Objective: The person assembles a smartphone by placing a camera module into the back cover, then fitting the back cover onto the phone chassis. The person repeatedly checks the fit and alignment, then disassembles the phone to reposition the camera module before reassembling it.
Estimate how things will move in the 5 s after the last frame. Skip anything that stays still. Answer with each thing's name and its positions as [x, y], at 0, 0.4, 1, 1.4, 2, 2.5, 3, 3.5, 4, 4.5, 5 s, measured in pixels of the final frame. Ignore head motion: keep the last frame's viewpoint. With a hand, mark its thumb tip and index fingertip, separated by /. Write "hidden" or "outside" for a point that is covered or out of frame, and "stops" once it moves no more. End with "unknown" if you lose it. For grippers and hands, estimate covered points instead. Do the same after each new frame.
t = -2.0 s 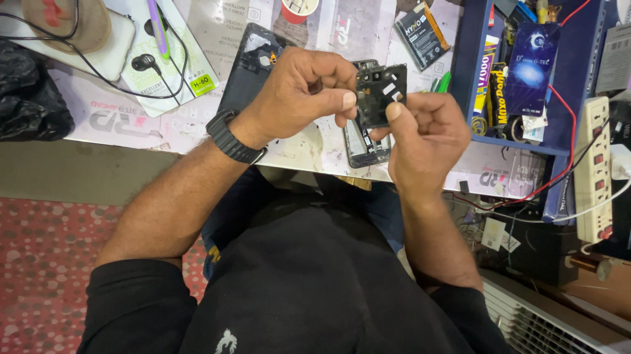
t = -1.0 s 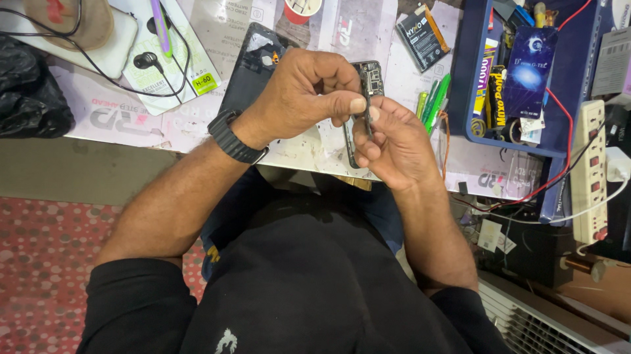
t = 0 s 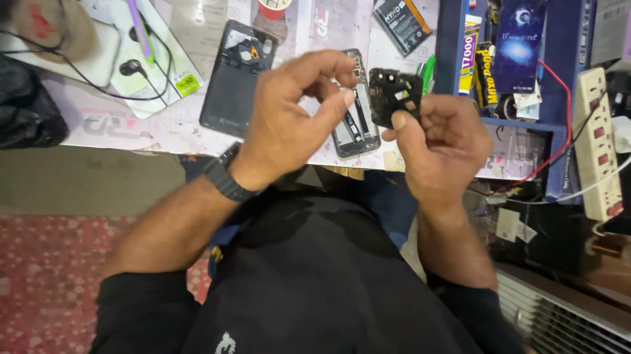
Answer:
small black plastic camera cover plate: [395, 96] [383, 114] [377, 122] [377, 118] [374, 117] [372, 118] [369, 121] [365, 118] [364, 117] [364, 120] [360, 123]
left hand: [347, 96]/[350, 62] [360, 123]/[349, 87] [356, 118]/[350, 87] [357, 125]/[347, 88] [353, 131]/[352, 110] [352, 129]/[349, 112] [340, 126]/[317, 88] [339, 120]/[318, 84] [341, 121]/[325, 83] [342, 122]/[335, 85] [340, 122]/[332, 92]
right hand: [402, 115]/[418, 106] [386, 133]/[404, 126] [378, 140]/[400, 132] [382, 133]/[398, 126] [382, 131]/[402, 106] [379, 132]/[400, 103] [376, 134]/[397, 108] [373, 129]/[386, 105] [374, 129]/[386, 102] [372, 133]/[386, 106] [368, 135]/[381, 108]

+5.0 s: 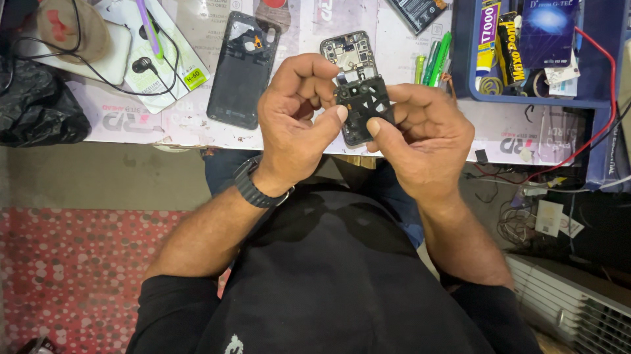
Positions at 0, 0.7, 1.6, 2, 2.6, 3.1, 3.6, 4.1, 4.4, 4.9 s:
small black plastic camera cover plate: [365, 106] [370, 113] [368, 114] [380, 104] [397, 81] [393, 77] [406, 72] [411, 72] stops
opened smartphone chassis: [351, 77] [351, 77] [351, 77] [351, 77] [351, 77] [372, 89] [368, 82] [352, 94] [343, 102] [343, 107]
left hand: [344, 107]/[333, 74] [344, 126]/[349, 84] [341, 119]/[351, 82] [337, 115]/[345, 77] [329, 113]/[313, 78] [350, 86]/[325, 63] [349, 59]/[345, 72] [332, 60]/[365, 61] [323, 54]/[372, 69] [323, 57]/[373, 69]
right hand: [374, 119]/[388, 90] [385, 118]/[382, 92] [379, 121]/[382, 94] [395, 114]/[400, 94] [403, 87]/[402, 82] [403, 80]/[401, 80] [414, 78]/[412, 74] [419, 81]/[422, 77] [417, 85]/[410, 70] [441, 67]/[407, 70]

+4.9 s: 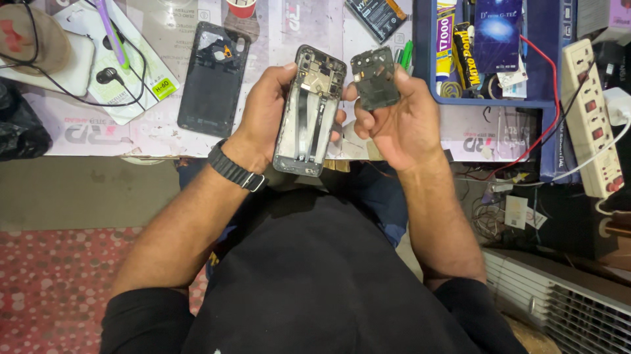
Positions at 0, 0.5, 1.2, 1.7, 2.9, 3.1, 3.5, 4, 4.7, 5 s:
small black plastic camera cover plate: [375, 79] [376, 70] [410, 85] [405, 85] [347, 107] [346, 108] [345, 108] [344, 109] [343, 98] [357, 59]
opened smartphone chassis: [310, 111] [313, 117] [319, 136] [321, 137] [325, 136] [325, 138] [325, 138] [325, 138] [330, 132] [345, 99]
left hand: [291, 64]/[339, 75] [294, 73]/[349, 83] [297, 90]/[358, 106] [299, 89]/[356, 101] [306, 101]/[351, 92] [309, 103]/[350, 95] [308, 105]/[349, 94] [306, 108]/[348, 97] [308, 100]/[352, 85] [319, 69]/[358, 51]
right hand: [401, 71]/[371, 75] [377, 103]/[393, 65] [445, 97]/[403, 81] [441, 87]/[398, 76] [341, 129]/[376, 99] [336, 133]/[364, 103] [337, 136]/[356, 106] [335, 135]/[352, 107] [337, 125]/[355, 94] [349, 90]/[367, 50]

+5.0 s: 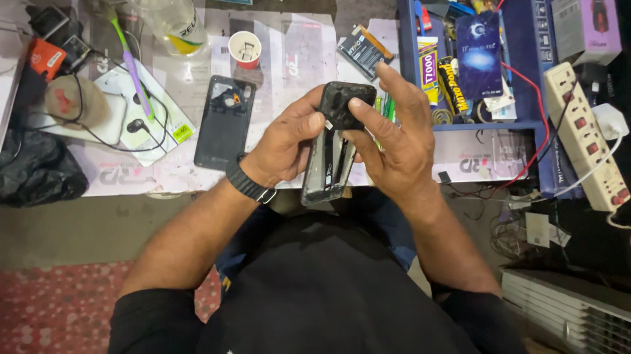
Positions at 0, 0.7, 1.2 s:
opened smartphone chassis: [334, 145] [365, 116] [371, 122]
left hand: [314, 117]/[348, 98] [391, 134]/[353, 83] [386, 144]/[361, 94]
right hand: [342, 132]/[353, 100] [421, 132]/[391, 97] [438, 125]/[402, 106]

